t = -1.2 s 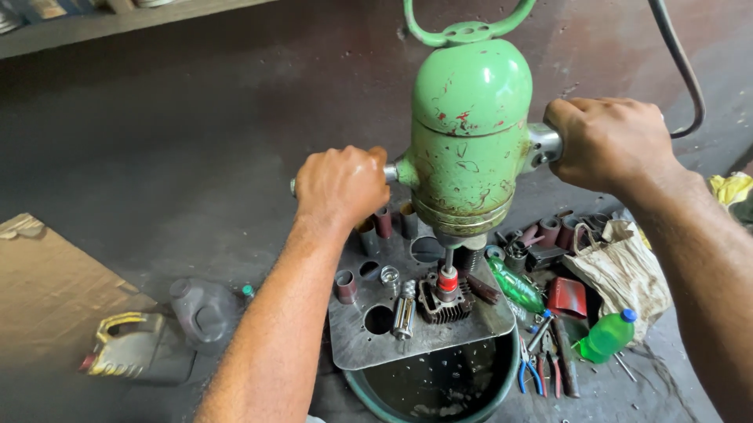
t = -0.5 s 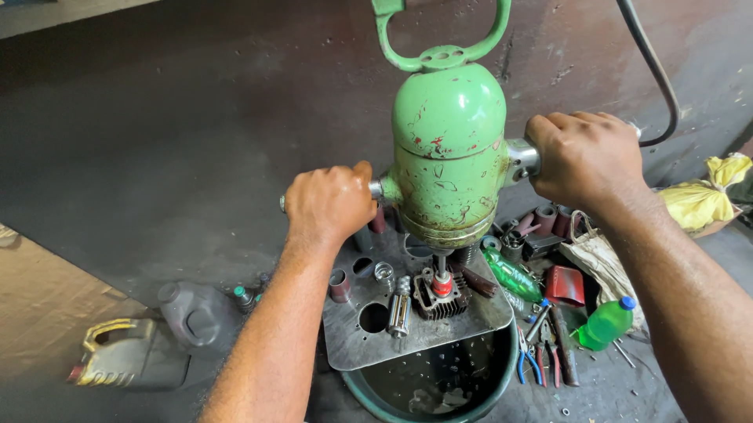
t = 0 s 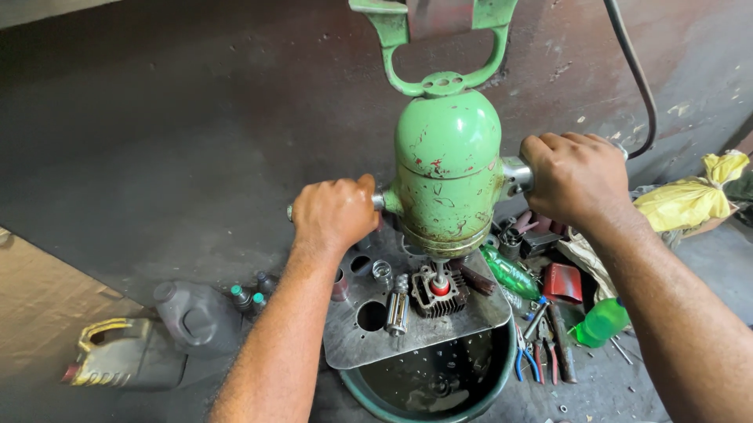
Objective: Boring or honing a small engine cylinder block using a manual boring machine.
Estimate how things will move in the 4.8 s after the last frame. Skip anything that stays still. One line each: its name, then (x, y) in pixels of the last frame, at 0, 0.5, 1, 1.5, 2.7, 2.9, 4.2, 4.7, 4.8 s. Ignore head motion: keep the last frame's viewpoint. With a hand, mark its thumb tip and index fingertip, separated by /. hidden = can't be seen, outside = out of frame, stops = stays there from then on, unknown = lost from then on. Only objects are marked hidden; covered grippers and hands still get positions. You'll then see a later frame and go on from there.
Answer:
green two-handled honing machine: (447, 176) (446, 193) (453, 174) (452, 156) (449, 163) (448, 171) (460, 185) (461, 156) (463, 149)
left hand: (373, 214)/(360, 196) (366, 224)/(362, 214) (366, 210)/(362, 202) (358, 204)/(354, 193) (361, 197)/(352, 183) (372, 217)/(353, 193) (363, 224)/(363, 220) (362, 211)/(360, 200) (360, 202)/(360, 191)
right hand: (540, 178)/(539, 163) (535, 192)/(532, 176) (542, 174)/(539, 155) (548, 159)/(544, 140) (550, 172)/(554, 155) (552, 179)/(552, 164) (551, 181)/(545, 161) (563, 159)/(556, 138) (566, 153)/(559, 133)

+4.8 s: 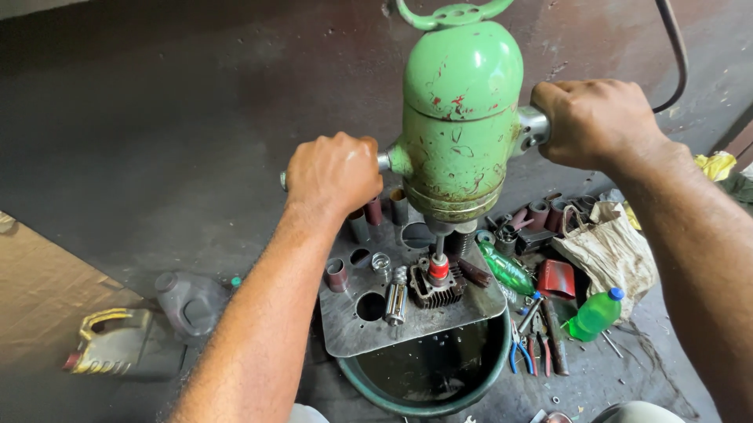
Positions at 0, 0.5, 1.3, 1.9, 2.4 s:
green two-handled honing machine: (460, 125) (457, 111) (452, 153) (452, 179) (458, 164)
left hand: (363, 174)/(363, 165) (358, 157)/(353, 143) (372, 202)/(355, 178) (362, 209)/(359, 206) (366, 207)/(367, 204)
right hand: (554, 130)/(548, 111) (557, 127)/(565, 110) (554, 159)/(554, 145) (541, 180)/(538, 156) (547, 166)/(538, 140)

